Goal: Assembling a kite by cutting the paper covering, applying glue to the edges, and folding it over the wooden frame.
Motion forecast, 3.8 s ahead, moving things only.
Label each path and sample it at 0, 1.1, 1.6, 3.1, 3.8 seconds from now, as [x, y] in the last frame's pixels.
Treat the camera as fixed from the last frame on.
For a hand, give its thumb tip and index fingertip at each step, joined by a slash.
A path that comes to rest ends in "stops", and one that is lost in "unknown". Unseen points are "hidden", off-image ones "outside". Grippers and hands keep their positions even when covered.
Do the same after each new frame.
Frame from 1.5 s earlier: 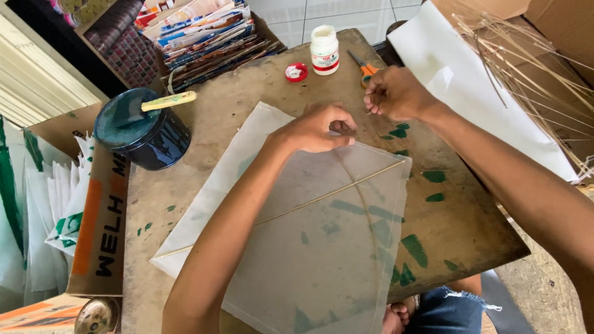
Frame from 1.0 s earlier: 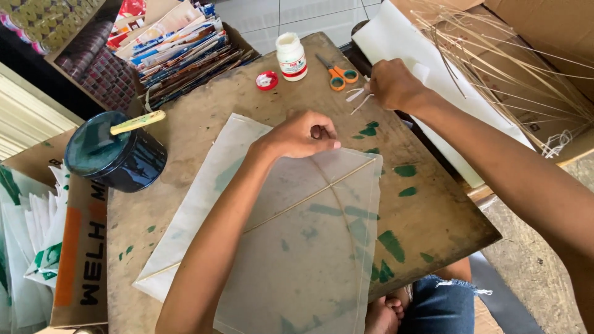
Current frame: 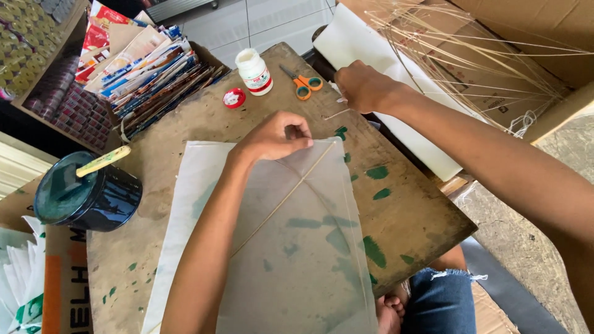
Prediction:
translucent white kite with bamboo frame: [263, 245] [277, 226] [277, 227] [275, 220] [276, 221]
left hand: [312, 146]/[309, 142] [271, 126]/[273, 129] [275, 125]/[280, 127] [264, 115]/[270, 113] [262, 83]/[238, 72]
right hand: [350, 99]/[351, 99] [317, 88]/[316, 88] [322, 95]/[306, 89] [323, 74]/[342, 84] [338, 80]/[340, 78]

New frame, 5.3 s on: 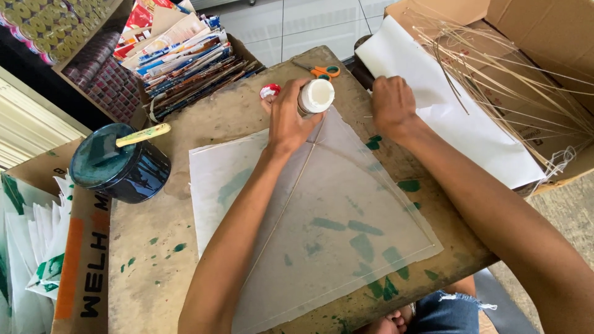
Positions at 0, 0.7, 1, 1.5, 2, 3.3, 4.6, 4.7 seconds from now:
white glue jar with red label: [315, 98] [350, 96] [358, 95] [358, 91] [362, 87] [338, 92] [326, 92] [326, 92]
left hand: [323, 116]/[311, 81] [351, 110]/[350, 73] [352, 110]/[357, 75] [354, 106]/[355, 71] [354, 103]/[362, 69] [332, 109]/[336, 75] [322, 110]/[326, 76] [323, 110]/[324, 76]
right hand: [382, 103]/[383, 102] [389, 109]/[391, 107] [383, 103]/[390, 105] [387, 114]/[389, 109] [385, 108]/[395, 103] [383, 100]/[389, 103] [394, 101]/[385, 94] [400, 102]/[387, 98]

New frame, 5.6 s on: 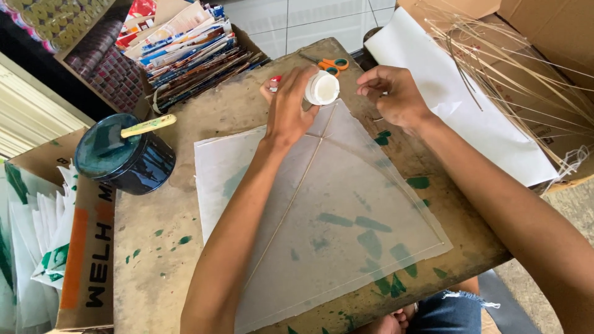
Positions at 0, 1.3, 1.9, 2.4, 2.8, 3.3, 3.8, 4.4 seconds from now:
right hand: [364, 92]/[356, 83] [335, 110]/[330, 95] [330, 119]/[322, 98] [336, 121]/[324, 99] [333, 124]/[320, 102] [328, 119]/[317, 101] [327, 122]/[314, 99] [324, 127]/[311, 102]

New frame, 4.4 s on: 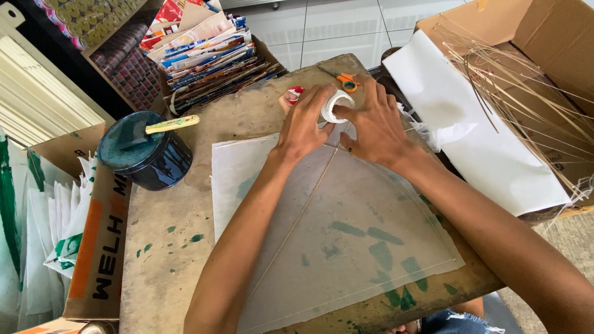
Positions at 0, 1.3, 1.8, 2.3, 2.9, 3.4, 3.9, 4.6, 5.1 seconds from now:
translucent white kite with bamboo frame: [322, 220] [322, 220] [322, 220] [322, 220] [322, 220] [319, 219] [322, 220] [318, 222] [333, 215]
white glue jar with red label: [334, 107] [334, 106] [333, 104] [328, 97] [324, 90] stops
left hand: [332, 123]/[337, 91] [331, 123]/[338, 90] [331, 123]/[337, 89] [334, 112]/[326, 80] [337, 103]/[317, 84] [342, 126]/[352, 122] [349, 121]/[352, 118] [353, 127]/[348, 125] [371, 118]/[369, 114]
right hand: [344, 137]/[334, 113] [343, 140]/[336, 116] [343, 133]/[337, 105] [349, 125]/[353, 92] [369, 127]/[366, 113] [360, 133]/[364, 115] [364, 130]/[366, 109] [382, 131]/[373, 114] [404, 129]/[384, 114]

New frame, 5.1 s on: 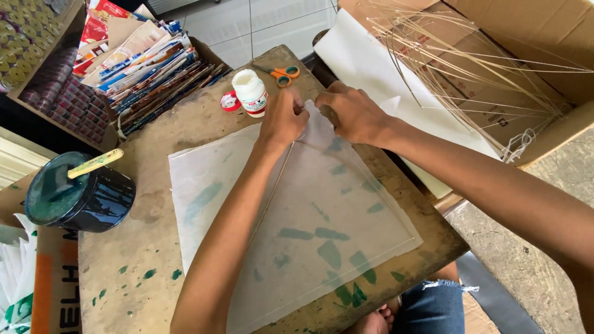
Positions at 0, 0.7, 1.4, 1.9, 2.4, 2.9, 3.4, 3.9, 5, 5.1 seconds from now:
right hand: [336, 119]/[313, 107] [331, 111]/[308, 100] [312, 124]/[311, 105] [312, 125]/[311, 105] [314, 126]/[312, 106] [314, 126]/[312, 104] [312, 127]/[312, 109] [314, 128]/[309, 107] [316, 132]/[310, 107] [316, 132]/[311, 108]

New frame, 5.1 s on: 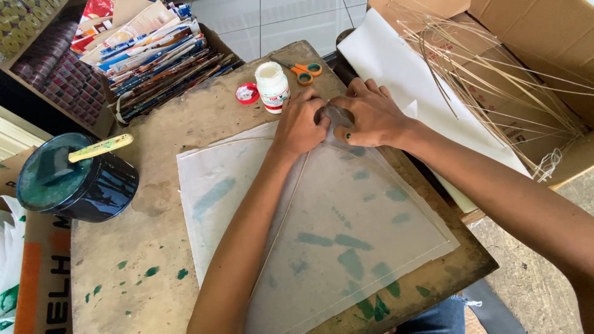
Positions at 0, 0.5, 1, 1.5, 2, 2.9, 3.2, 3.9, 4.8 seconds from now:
white glue jar with red label: [273, 88] [273, 88] [273, 88] [274, 82] [284, 91] [286, 94] [284, 94] [286, 94] [277, 87]
left hand: [324, 117]/[327, 108] [325, 116]/[327, 107] [317, 108]/[326, 99] [298, 98]/[250, 74] [295, 103]/[276, 80] [289, 103]/[280, 80] [290, 103]/[280, 80] [291, 104]/[280, 80] [282, 90]/[266, 67]
right hand: [340, 134]/[335, 108] [354, 138]/[344, 122] [355, 124]/[347, 105] [297, 86]/[282, 63] [296, 104]/[289, 86] [295, 112]/[293, 107] [292, 112]/[288, 105] [292, 115]/[287, 103] [370, 131]/[353, 118]

